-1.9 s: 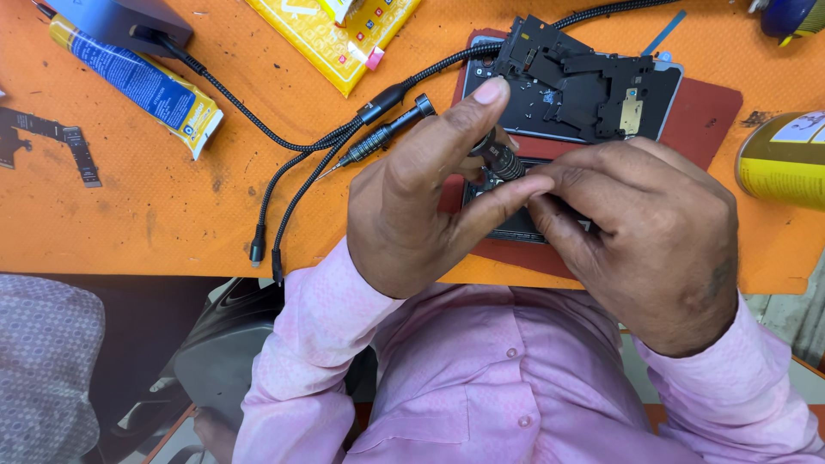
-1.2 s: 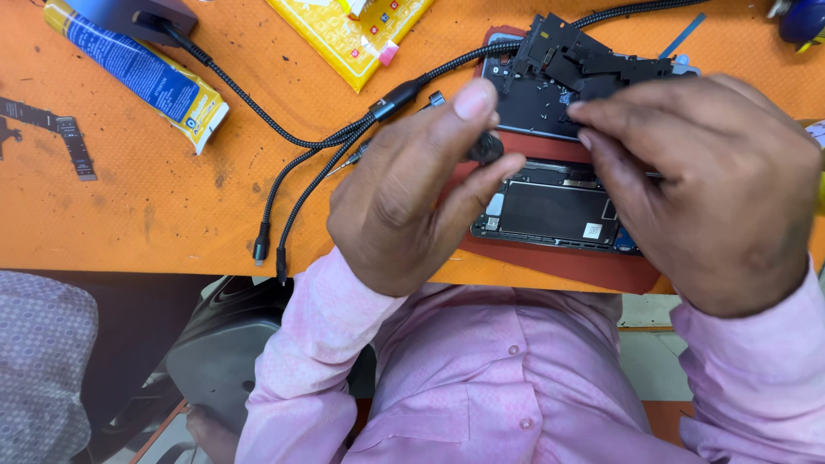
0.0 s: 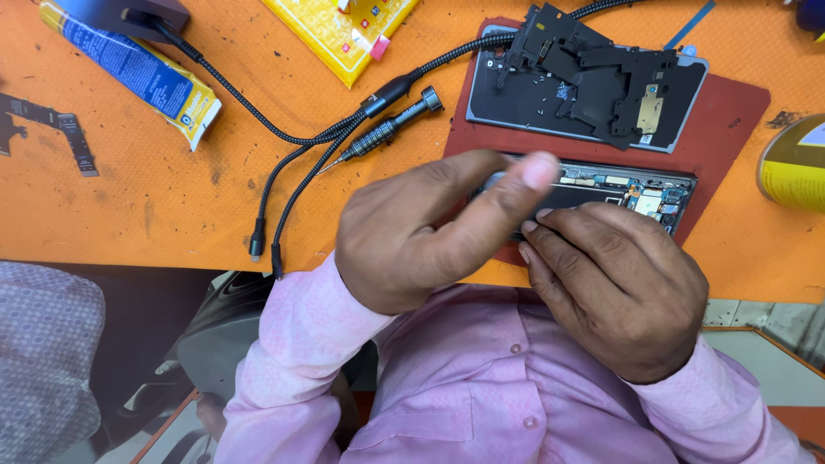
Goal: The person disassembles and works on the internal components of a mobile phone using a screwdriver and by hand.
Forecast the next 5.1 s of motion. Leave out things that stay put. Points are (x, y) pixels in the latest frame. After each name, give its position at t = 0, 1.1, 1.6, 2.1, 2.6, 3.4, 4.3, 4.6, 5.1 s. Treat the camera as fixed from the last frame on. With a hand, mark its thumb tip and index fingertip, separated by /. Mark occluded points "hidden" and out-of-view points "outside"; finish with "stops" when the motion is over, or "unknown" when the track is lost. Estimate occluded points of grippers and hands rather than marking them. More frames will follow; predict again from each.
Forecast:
opened smartphone body: (586, 197) (585, 194) (591, 193) (592, 190) (579, 192) (553, 207) (575, 187) (579, 184) (585, 188)
left hand: (496, 219)/(539, 180) (527, 196)/(519, 142) (539, 197)/(538, 149) (530, 201)/(522, 162) (516, 204)/(508, 160) (443, 165)/(340, 133) (492, 198)/(470, 158) (500, 219)/(510, 177) (483, 232)/(500, 187)
right hand: (536, 251)/(535, 227) (530, 242)/(533, 221) (525, 234)/(534, 218) (527, 233)/(538, 216) (531, 238)/(551, 213) (576, 136)/(568, 116) (537, 245)/(525, 218) stops

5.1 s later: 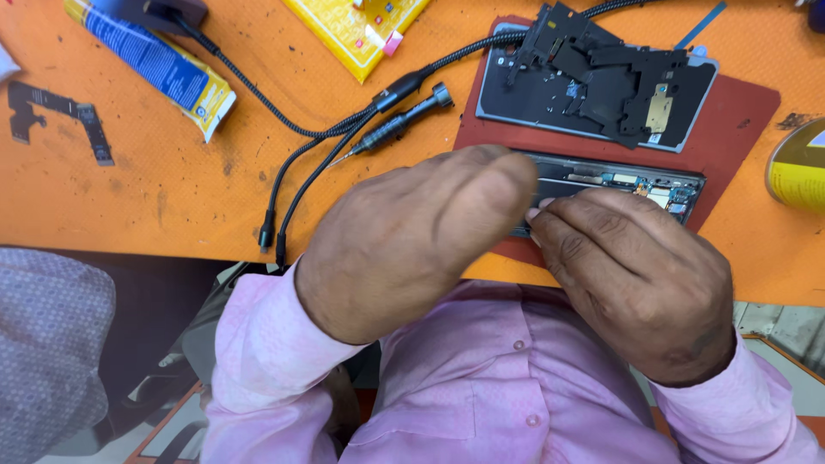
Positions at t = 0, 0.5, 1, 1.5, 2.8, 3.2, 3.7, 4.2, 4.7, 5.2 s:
black precision screwdriver: hidden hidden hidden hidden (414, 183) (439, 214) hidden hidden hidden hidden
opened smartphone body: (599, 186) (604, 183) (602, 184) (610, 182) (544, 205) (544, 205) (571, 192) (587, 194) (592, 198) (595, 199)
left hand: (496, 227)/(516, 181) (531, 213)/(527, 155) (528, 209)/(541, 151) (503, 213)/(537, 159) (474, 189)/(393, 143) (476, 227)/(427, 182) (484, 235)/(462, 190) (509, 257)/(521, 231) (515, 291)/(542, 242) (507, 262)/(516, 231)
right hand: (551, 242)/(538, 216) (546, 230)/(544, 214) (550, 235)/(536, 211) (545, 233)/(539, 206) (575, 155)/(577, 136) (584, 124)/(576, 107) (539, 239)/(539, 221) (531, 244)/(539, 223) (535, 246)/(544, 230) (544, 245)/(543, 228)

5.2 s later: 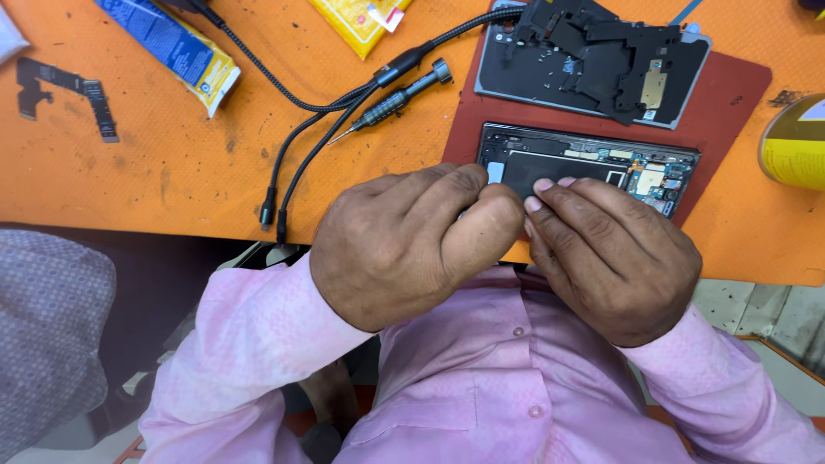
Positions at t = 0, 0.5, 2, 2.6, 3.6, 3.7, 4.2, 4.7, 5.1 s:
black precision screwdriver: hidden hidden (467, 195) (416, 176) (419, 176) (421, 172) (449, 151) (545, 220) (583, 266)
opened smartphone body: (586, 170) (582, 171) (571, 150) (536, 173) (591, 201) (588, 204) (561, 214) (720, 142) (710, 133)
left hand: (499, 233)/(508, 200) (492, 220)/(504, 173) (498, 212)/(466, 161) (460, 185)/(398, 144) (456, 179)/(433, 142) (457, 172)/(440, 137) (469, 154)/(457, 114) (521, 257)/(531, 229) (545, 298)/(574, 272)
right hand: (538, 222)/(537, 203) (534, 222)/(534, 205) (503, 212)/(520, 178) (581, 90)/(576, 71) (612, 261)/(765, 150) (603, 263)/(759, 151) (501, 258)/(554, 119) outside/(651, 130) (815, 167)/(634, 121)

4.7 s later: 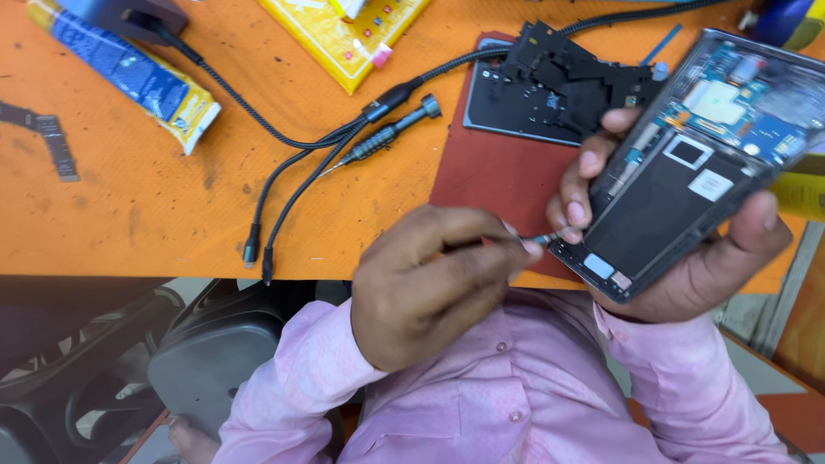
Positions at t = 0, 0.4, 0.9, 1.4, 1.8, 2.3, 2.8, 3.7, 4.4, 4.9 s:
black precision screwdriver: (534, 241) (570, 284) (579, 289) (599, 290) (587, 287) hidden hidden hidden hidden hidden
opened smartphone body: (683, 165) (673, 157) (667, 160) (663, 163) (660, 163) (655, 168) (662, 167) (670, 170) (671, 165) (675, 162)
left hand: (513, 276)/(523, 250) (538, 314)/(565, 290) (542, 328)/(578, 299) (575, 370)/(571, 350) (569, 359)/(553, 339) (573, 345)/(563, 331) (552, 316)/(571, 291) (562, 318)/(587, 275) (544, 319)/(583, 281) (531, 278)/(543, 236)
right hand: (787, 214)/(619, 152) (762, 186)/(603, 144) (754, 188)/(598, 140) (749, 185)/(593, 145) (742, 188)/(593, 142) (730, 193)/(588, 147) (738, 201)/(596, 143) (733, 212)/(601, 146) (739, 212)/(602, 143) (746, 211)/(607, 144)

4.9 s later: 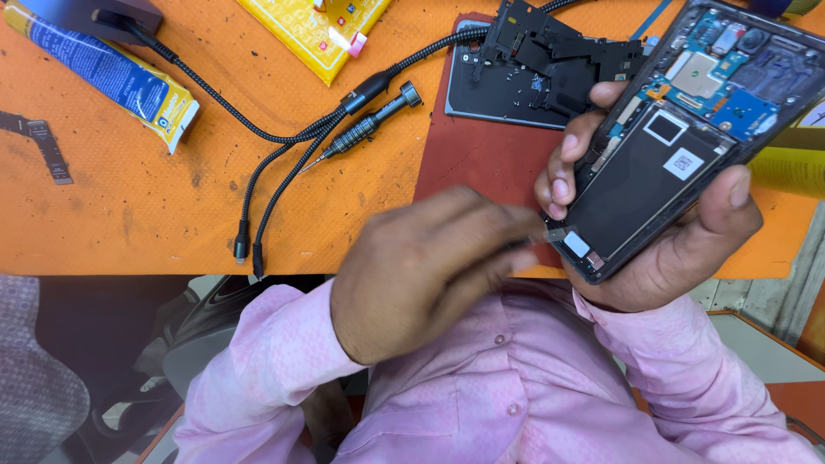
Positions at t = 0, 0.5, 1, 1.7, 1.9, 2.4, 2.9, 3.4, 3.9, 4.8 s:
black precision screwdriver: hidden (435, 140) (403, 144) (356, 149) stops
opened smartphone body: (674, 142) (674, 145) (677, 144) (677, 148) (672, 162) (668, 178) (640, 187) (598, 205) (569, 205) (546, 200)
left hand: (523, 268)/(533, 223) (436, 164)/(481, 92) (442, 165)/(475, 84) (439, 183)/(398, 129) (543, 317)/(506, 164) (557, 320)/(555, 172) (515, 283)/(544, 149) (491, 252)/(544, 156) (486, 263)/(533, 151) (475, 262)/(470, 153)
right hand: (750, 193)/(605, 125) (768, 198)/(614, 131) (765, 196)/(614, 130) (794, 203)/(617, 144) (776, 230)/(615, 141) (749, 361)/(661, 105) outside/(721, 141) outside/(797, 234) (703, 287)/(619, 206) (592, 298)/(550, 188)

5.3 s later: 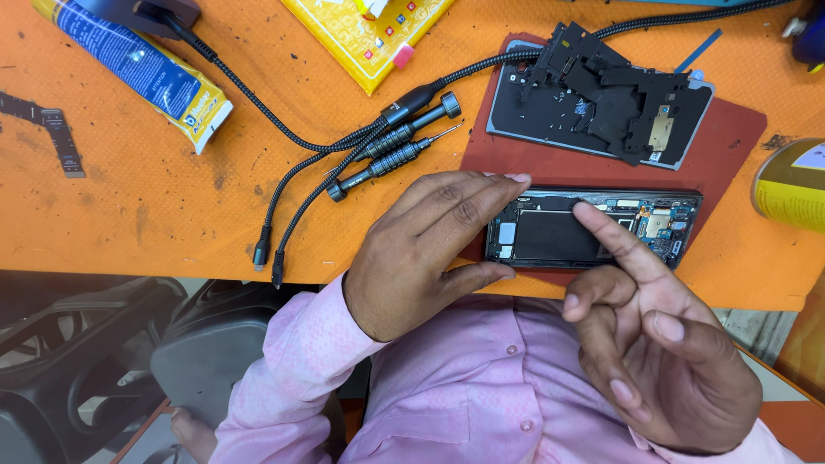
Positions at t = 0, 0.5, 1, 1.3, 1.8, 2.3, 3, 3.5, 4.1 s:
opened smartphone body: (592, 228) (591, 229) (590, 230) (590, 229) (589, 229) (590, 229) (545, 231) (541, 231) (534, 230)
right hand: (668, 317)/(585, 215) (670, 322)/(593, 216) (621, 346)/(580, 213) (638, 345)/(583, 218) (610, 343)/(578, 210) (635, 325)/(560, 224) (573, 211)/(572, 194) (572, 221)/(568, 190) (567, 227)/(566, 190)

